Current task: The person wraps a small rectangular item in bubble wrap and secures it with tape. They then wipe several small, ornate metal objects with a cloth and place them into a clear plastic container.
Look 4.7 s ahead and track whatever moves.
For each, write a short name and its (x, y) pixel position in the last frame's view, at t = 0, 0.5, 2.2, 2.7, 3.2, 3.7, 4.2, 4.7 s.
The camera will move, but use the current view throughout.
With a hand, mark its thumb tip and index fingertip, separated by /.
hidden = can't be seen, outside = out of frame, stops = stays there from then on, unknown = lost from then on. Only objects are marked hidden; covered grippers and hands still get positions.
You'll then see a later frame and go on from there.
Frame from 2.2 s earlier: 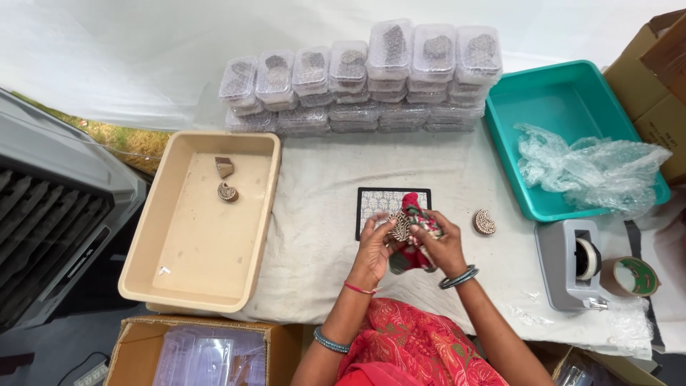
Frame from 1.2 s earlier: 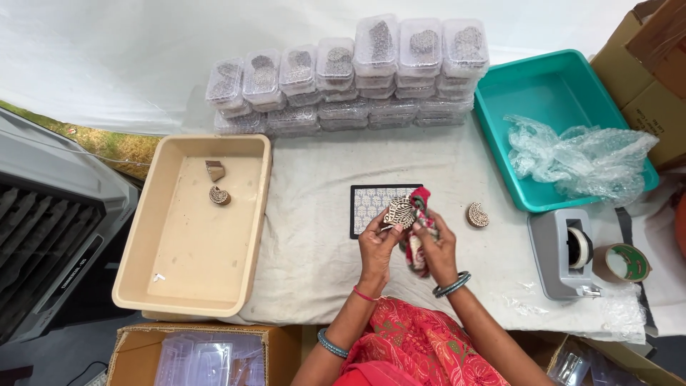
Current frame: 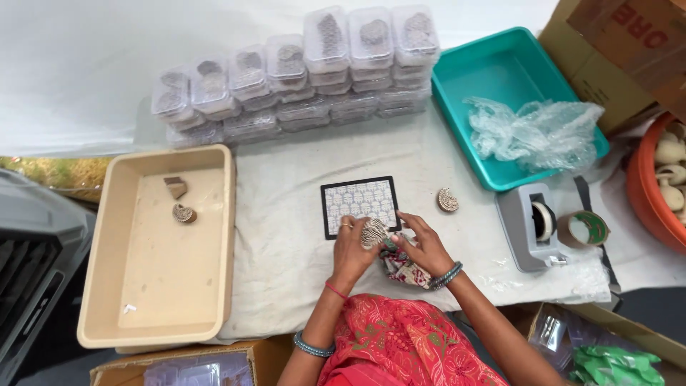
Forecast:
carved wooden printing block: (373, 233) (423, 206) hidden (429, 201) stops
red floral cloth: (404, 265) (397, 252) (397, 252) (397, 252) (397, 252) (394, 255) (434, 213) (427, 228)
clear plastic container with hinged lid: hidden hidden outside outside outside (263, 269) (376, 225) (380, 224)
left hand: (382, 243)/(366, 217) (373, 256)/(358, 234) outside outside outside (254, 282)/(257, 279) (366, 231)/(355, 215) (376, 242)/(359, 213)
right hand: (393, 239)/(400, 213) (426, 213)/(433, 206) unknown

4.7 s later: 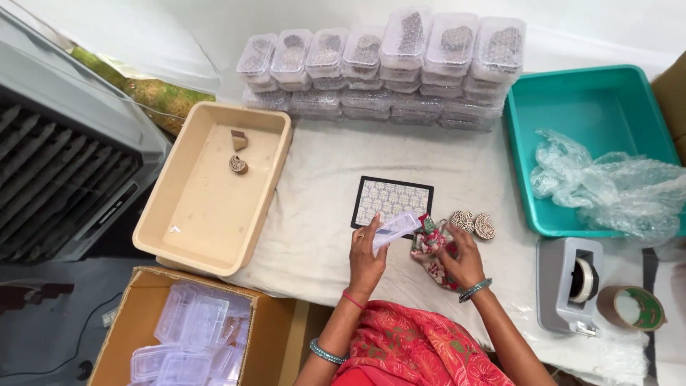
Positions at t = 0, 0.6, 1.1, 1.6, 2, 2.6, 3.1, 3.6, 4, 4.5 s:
red floral cloth: (433, 247) (386, 243) (386, 243) (386, 243) (386, 243) (375, 204) (342, 190) (318, 190) (338, 183) (349, 211)
clear plastic container with hinged lid: (394, 229) (391, 230) (369, 232) (367, 218) (377, 231) (374, 222) (371, 228) (374, 227) (371, 227) (372, 206)
left hand: (387, 245)/(378, 213) (391, 250)/(375, 214) (363, 236)/(371, 213) (330, 228)/(348, 197) (361, 210)/(374, 212) (364, 218)/(364, 201) (367, 229)/(370, 215) (368, 224)/(370, 214) (362, 229)/(368, 215) (371, 211)/(373, 201)
right hand: (434, 251)/(446, 226) (389, 228)/(417, 199) (380, 224)/(384, 197) (411, 214)/(405, 214) (407, 207)/(406, 200) (422, 217)/(427, 203) (391, 201)/(393, 187) (367, 218)/(364, 201) (393, 207)/(391, 194) (391, 223)/(393, 209)

